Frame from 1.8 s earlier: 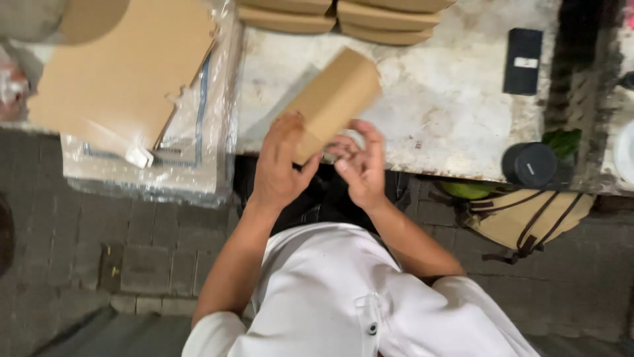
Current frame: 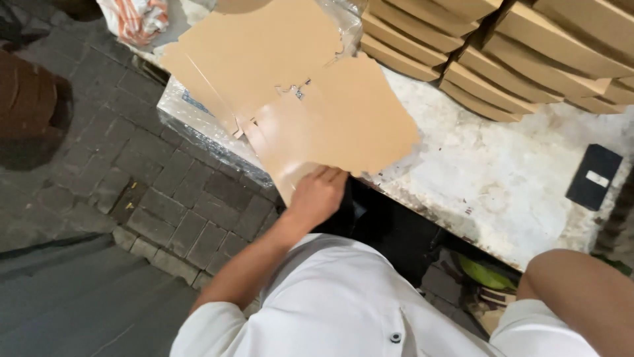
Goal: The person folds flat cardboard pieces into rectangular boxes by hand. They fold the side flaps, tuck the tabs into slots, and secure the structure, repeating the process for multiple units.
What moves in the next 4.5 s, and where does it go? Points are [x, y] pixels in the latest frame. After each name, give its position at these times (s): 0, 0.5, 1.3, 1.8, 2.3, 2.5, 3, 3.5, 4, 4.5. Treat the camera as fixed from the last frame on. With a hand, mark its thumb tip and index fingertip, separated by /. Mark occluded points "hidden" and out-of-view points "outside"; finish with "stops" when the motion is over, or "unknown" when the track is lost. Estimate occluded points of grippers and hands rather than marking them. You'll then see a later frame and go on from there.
brown die-cut cardboard box blank: [332, 127] [353, 137] [367, 144] [366, 137] [365, 138] [364, 140] [364, 149] [350, 148] [349, 157] [378, 164]
left hand: [343, 181]/[345, 176] [313, 212]/[330, 171] [361, 213]/[355, 196] [308, 170]/[307, 154] [325, 170]/[331, 163] [323, 177]/[327, 164] [371, 227]/[373, 213] [354, 211]/[356, 209] [328, 202]/[317, 213] [307, 190]/[308, 185]

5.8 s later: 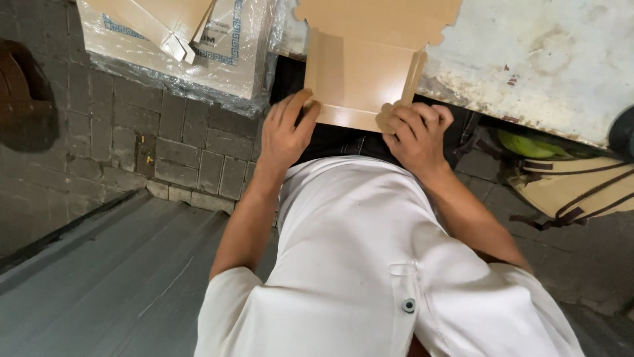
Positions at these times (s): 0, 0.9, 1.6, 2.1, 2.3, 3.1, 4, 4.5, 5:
brown die-cut cardboard box blank: [371, 42] [381, 37] [377, 35] [379, 36] [378, 35] [361, 34] [388, 48] [375, 45] [377, 45]
left hand: [316, 105]/[316, 98] [366, 106]/[347, 105] [356, 91]/[338, 83] [373, 102]/[374, 99] [363, 100]/[361, 101] [386, 126]/[389, 88] [319, 71]/[296, 49] [320, 73]/[313, 59] [328, 74]/[337, 62]
right hand: [381, 122]/[389, 118] [419, 95]/[432, 95] [441, 75]/[446, 60] [387, 104]/[382, 82] [394, 95]/[380, 82] [434, 79]/[452, 44] [444, 74]/[453, 54] [428, 82]/[428, 57] [421, 89]/[426, 63]

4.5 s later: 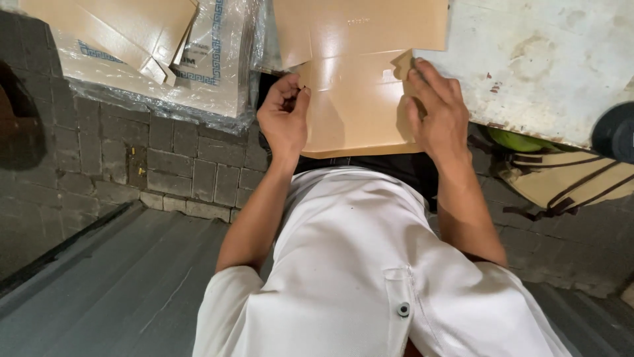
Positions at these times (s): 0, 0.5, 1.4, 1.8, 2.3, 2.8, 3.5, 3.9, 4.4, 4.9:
brown die-cut cardboard box blank: [359, 61] [361, 61] [345, 54] [330, 45] [360, 33] [362, 27] [351, 32] [351, 39] [351, 33] [358, 28]
left hand: [305, 90]/[298, 77] [313, 91]/[322, 79] outside [364, 120]/[371, 78] [369, 108]/[376, 85] [369, 85]/[379, 76] [370, 101]/[382, 77] [370, 112]/[391, 90] [376, 108]/[391, 83] [360, 112]/[376, 104]
right hand: [413, 96]/[412, 72] [407, 102]/[410, 76] [383, 127]/[389, 90] [395, 105]/[394, 64] [395, 100]/[397, 87] [395, 77]/[421, 57] outside [410, 86]/[415, 53] [393, 87]/[420, 51] [429, 18]/outside

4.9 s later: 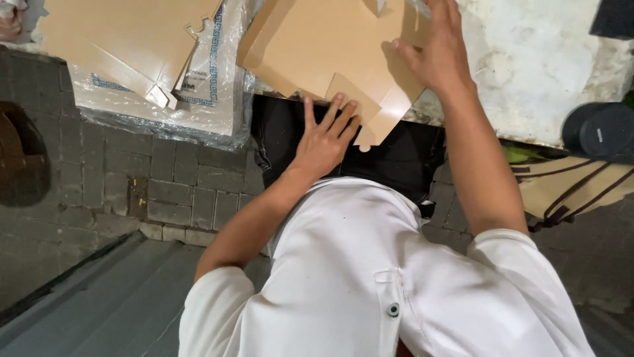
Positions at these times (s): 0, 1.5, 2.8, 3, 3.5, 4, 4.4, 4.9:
brown die-cut cardboard box blank: [337, 52] [322, 58] [321, 61] [323, 64] [327, 69] [332, 69] [331, 77] [330, 76]
left hand: [345, 125]/[359, 116] [330, 110]/[334, 114] [324, 112]/[335, 110] [323, 112]/[334, 112] [347, 137]/[340, 135] [364, 139]/[357, 122] [349, 132]/[359, 129] [350, 134]/[361, 131]
right hand: [397, 40]/outside [427, 71]/[440, 40] [395, 105]/[407, 79] [392, 107]/[410, 76] [392, 111]/[413, 74] stops

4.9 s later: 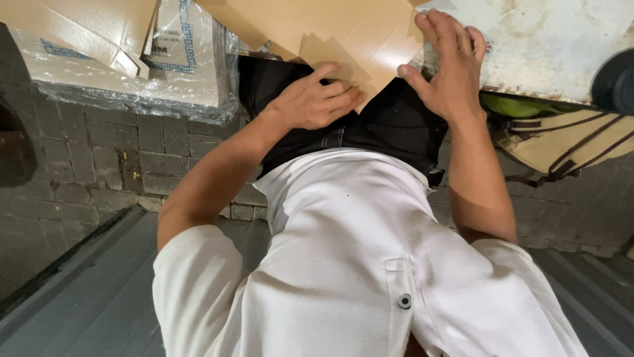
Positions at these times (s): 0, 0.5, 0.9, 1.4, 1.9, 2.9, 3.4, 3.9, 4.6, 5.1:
brown die-cut cardboard box blank: [325, 28] [324, 22] [309, 23] [292, 46] [300, 50] [349, 49] [357, 37] [369, 22] [342, 31] [352, 73]
left hand: [351, 99]/[364, 95] [354, 100]/[354, 106] [312, 110]/[320, 111] [363, 127]/[345, 103] [294, 132]/[311, 123] [296, 105]/[299, 84] [302, 103]/[306, 83] [317, 104]/[259, 58] outside [282, 2]/[298, 4]
right hand: [398, 68]/[428, 17] [399, 67]/[429, 16] [400, 74]/[429, 23] [366, 96]/[373, 76] [318, 102]/[311, 70] [324, 67]/[325, 70] [321, 72]/[325, 62] [324, 75]/[336, 63] outside outside

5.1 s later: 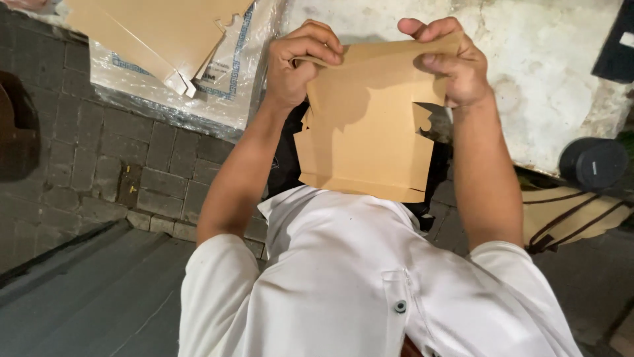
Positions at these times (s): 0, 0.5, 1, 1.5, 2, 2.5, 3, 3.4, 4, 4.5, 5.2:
brown die-cut cardboard box blank: [369, 119] [363, 119] [346, 83] [338, 92] [335, 92] [333, 92] [330, 90] [331, 93] stops
left hand: [326, 60]/[338, 62] [325, 37]/[334, 64] [421, 97]/[394, 50] [388, 93]/[395, 90] [380, 85]/[384, 77] [382, 82]/[378, 90] [378, 81]/[384, 83] [379, 90]/[377, 96] [377, 87]/[375, 86] [381, 96]/[381, 90] [373, 96]/[369, 84]
right hand: [423, 66]/[428, 43] [427, 84]/[425, 57] [450, 81]/[422, 44] [398, 72]/[410, 44] [408, 73]/[409, 64] [404, 69]/[404, 65] [394, 73]/[390, 73] [399, 75]/[399, 69] [392, 77]/[408, 63] [394, 81]/[406, 75] [389, 87]/[387, 82]

